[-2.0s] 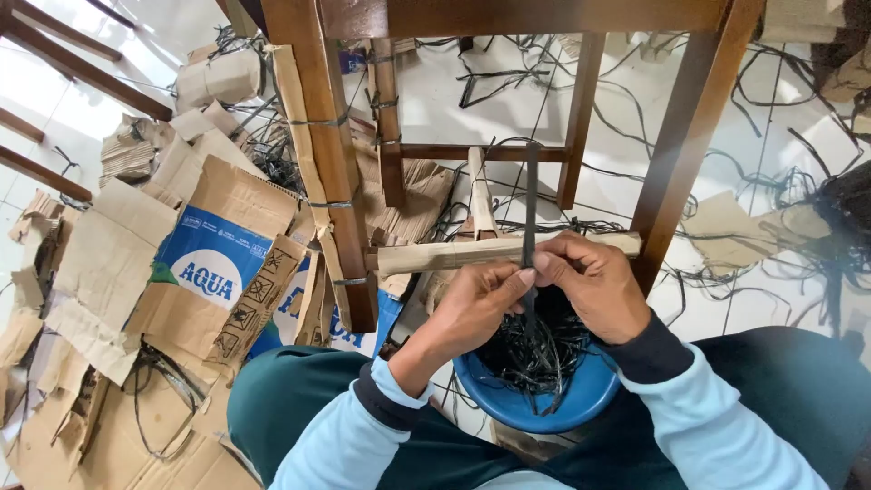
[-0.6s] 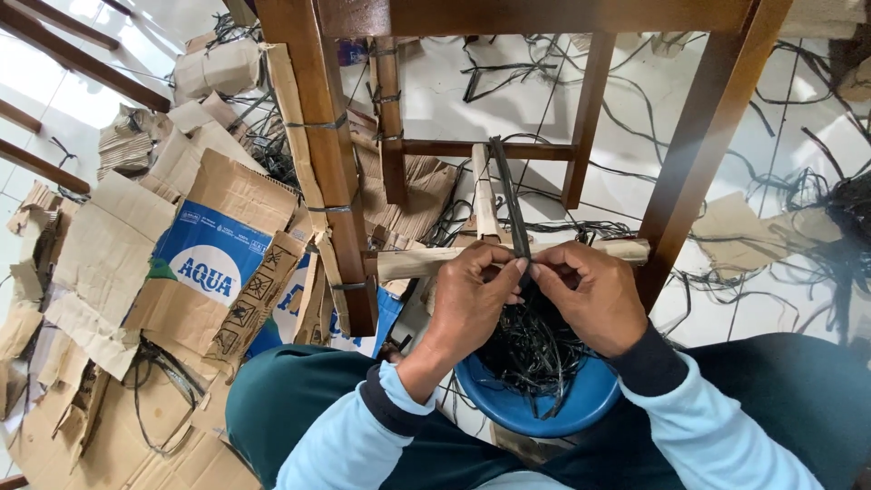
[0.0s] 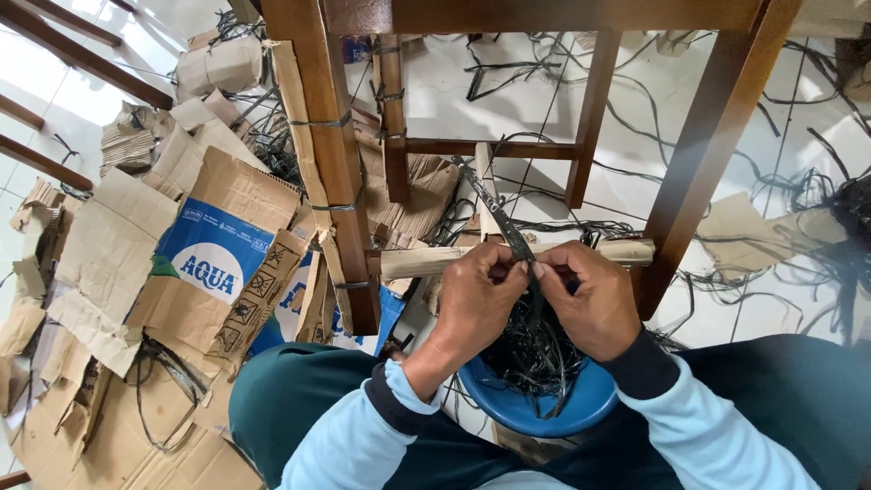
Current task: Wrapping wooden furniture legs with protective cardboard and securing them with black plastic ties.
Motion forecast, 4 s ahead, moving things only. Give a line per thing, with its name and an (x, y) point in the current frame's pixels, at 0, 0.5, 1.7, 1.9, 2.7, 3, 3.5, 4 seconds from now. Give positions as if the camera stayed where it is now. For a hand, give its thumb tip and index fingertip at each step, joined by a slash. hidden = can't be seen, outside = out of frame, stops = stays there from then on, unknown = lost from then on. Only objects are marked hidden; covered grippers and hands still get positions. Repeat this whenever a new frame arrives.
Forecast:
black plastic tie: (517, 245) (547, 266) (526, 236) (488, 241) (475, 240) (478, 245) (474, 265) (482, 263)
left hand: (523, 263)/(522, 264) (518, 293)/(519, 286) (485, 292)/(473, 261) (487, 267)/(442, 230) (465, 243)/(439, 197) (442, 237)/(453, 230) (474, 306)/(467, 319) (479, 279)/(481, 281)
right hand: (538, 262)/(535, 258) (600, 236)/(594, 239) (554, 249)/(546, 235) (526, 252)/(515, 246) (505, 258)/(492, 247) (508, 257)/(494, 251) (496, 256)/(482, 253) (493, 254)/(476, 257)

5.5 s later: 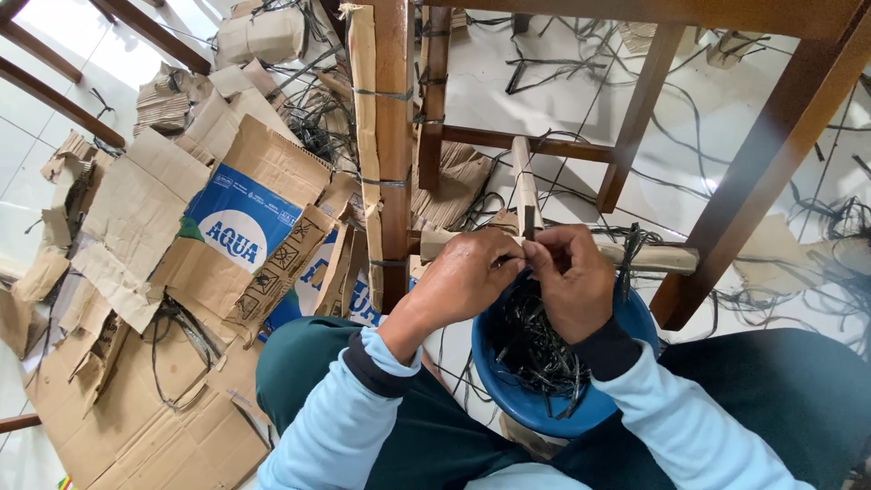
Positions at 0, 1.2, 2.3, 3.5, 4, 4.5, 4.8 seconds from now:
black plastic tie: (527, 234) (518, 255) (501, 246) (505, 249) (504, 250) (499, 249) (502, 256)
left hand: (520, 264)/(525, 262) (510, 270)/(519, 247) (485, 220)/(483, 219) (500, 218)/(503, 221) (500, 232)/(503, 231) (494, 217)/(495, 220) (516, 229)/(521, 235)
right hand: (534, 243)/(545, 237) (536, 247)/(521, 250) (522, 272)/(517, 271) (506, 298)/(493, 295) (513, 291)/(501, 300) (506, 310)/(505, 309) (517, 322)/(505, 307)

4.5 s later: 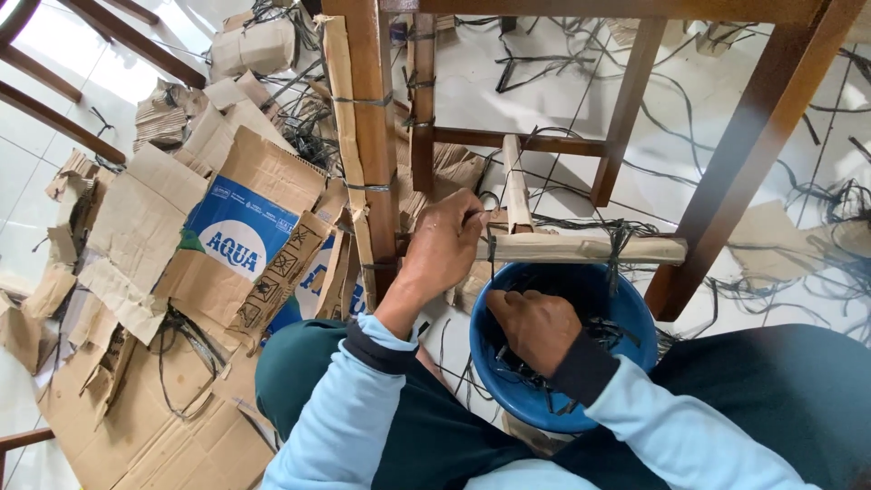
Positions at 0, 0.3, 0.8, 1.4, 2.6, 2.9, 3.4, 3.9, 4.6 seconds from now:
black plastic tie: (491, 249) (494, 255) (514, 248) (514, 225) (501, 249) (502, 254) (507, 253) (501, 253) (495, 251)
left hand: (484, 218)/(485, 221) (504, 229)/(510, 234) (506, 252)/(517, 250) (506, 244)/(506, 249) (490, 250)/(498, 229) (488, 254)/(493, 250) (504, 253)/(495, 255) (492, 249)/(482, 254) (476, 232)/(468, 239)
right hand: (502, 309)/(501, 308) (513, 321)/(501, 306) (539, 232)/(533, 250) (522, 248)/(519, 237) (512, 250)/(509, 242) (516, 251)/(508, 250) (520, 248)/(511, 249) (520, 254)/(515, 241) (511, 268)/(510, 266)

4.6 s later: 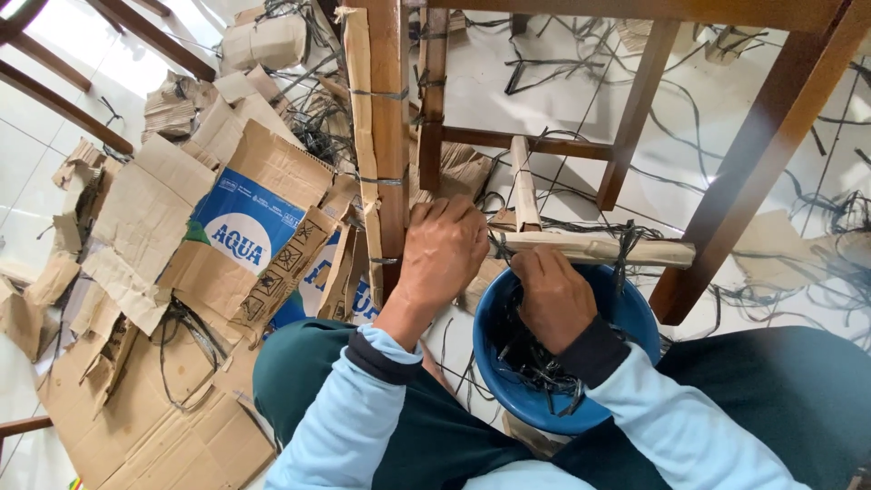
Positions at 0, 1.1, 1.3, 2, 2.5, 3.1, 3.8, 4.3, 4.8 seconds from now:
blue bucket of black ties: (565, 346) (565, 346) (565, 346) (565, 346) (570, 344) (580, 365) (590, 362) stops
left hand: (483, 228)/(475, 235) (415, 155)/(360, 132) (414, 144)/(349, 123) (461, 234)/(462, 236) (481, 312)/(468, 311) (505, 324)/(513, 292) (598, 300)/(579, 266) (564, 321)/(565, 274) (540, 317)/(538, 265)
right hand: (516, 266)/(515, 264) (748, 236)/(782, 209) (707, 255)/(723, 221) (690, 255)/(700, 240) (687, 237)/(723, 241) (687, 243)/(706, 230) (680, 249)/(708, 231) (694, 248)/(721, 233) (734, 258)/(739, 254)

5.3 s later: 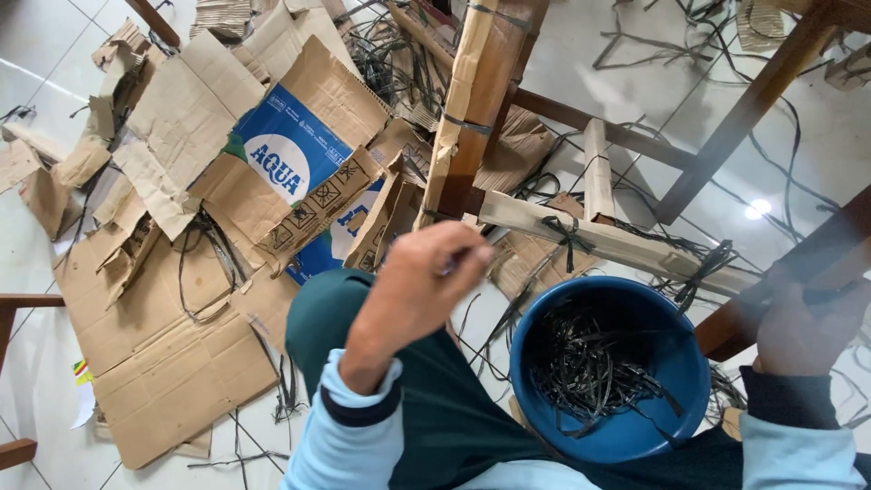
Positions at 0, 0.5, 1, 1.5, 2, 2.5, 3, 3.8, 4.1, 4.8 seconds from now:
long folded cardboard strip: (381, 220) (381, 220) (381, 220) (379, 220) (371, 188) (285, 37) outside outside outside outside
left hand: (482, 256)/(481, 260) (285, 213)/(291, 225) (309, 228)/(312, 221) (363, 279)/(339, 252) (339, 249)/(340, 247) (318, 156)/(323, 172) (730, 295)/(758, 280) outside outside outside/(866, 250)
right hand: (805, 282)/(808, 281) (814, 285)/(815, 290) (804, 310)/(793, 294) (794, 259)/(833, 254) (797, 259)/(836, 257) (845, 249)/(863, 259) outside outside outside outside

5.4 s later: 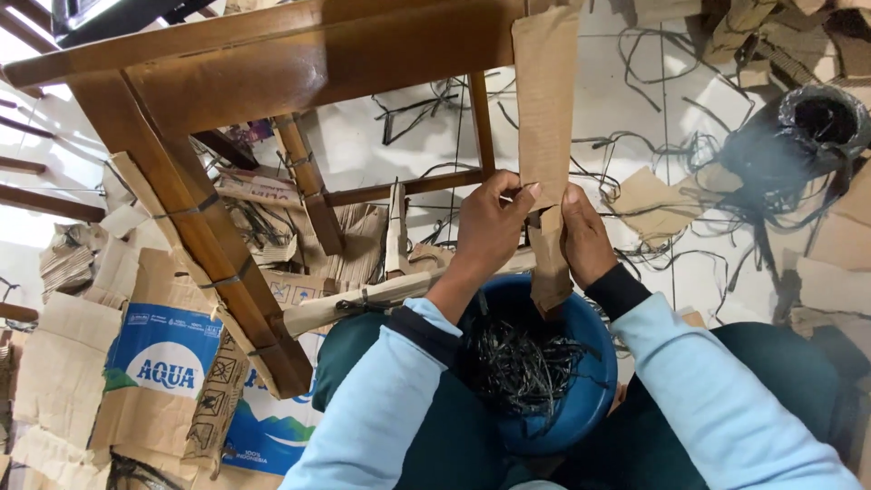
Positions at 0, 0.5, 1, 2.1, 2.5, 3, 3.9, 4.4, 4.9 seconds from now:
long folded cardboard strip: (547, 157) (550, 171) (549, 174) (540, 193) (542, 183) (542, 188) (541, 186) (540, 180) (538, 177)
left hand: (533, 188)/(530, 197) (533, 210)/(528, 216) (539, 218)/(528, 223) (541, 224)/(533, 230) (538, 222)/(525, 228) (537, 226)/(524, 228) (536, 224)/(529, 222) (529, 204)/(522, 213) (509, 181)/(497, 170)
right hand: (562, 189)/(546, 170) (548, 226)/(540, 198) (557, 211)/(549, 179) (540, 113)/(535, 91) (539, 199)/(531, 178) (550, 233)/(535, 206) (511, 282)/(527, 236) (552, 185)/(546, 152) (527, 169)/(529, 147)

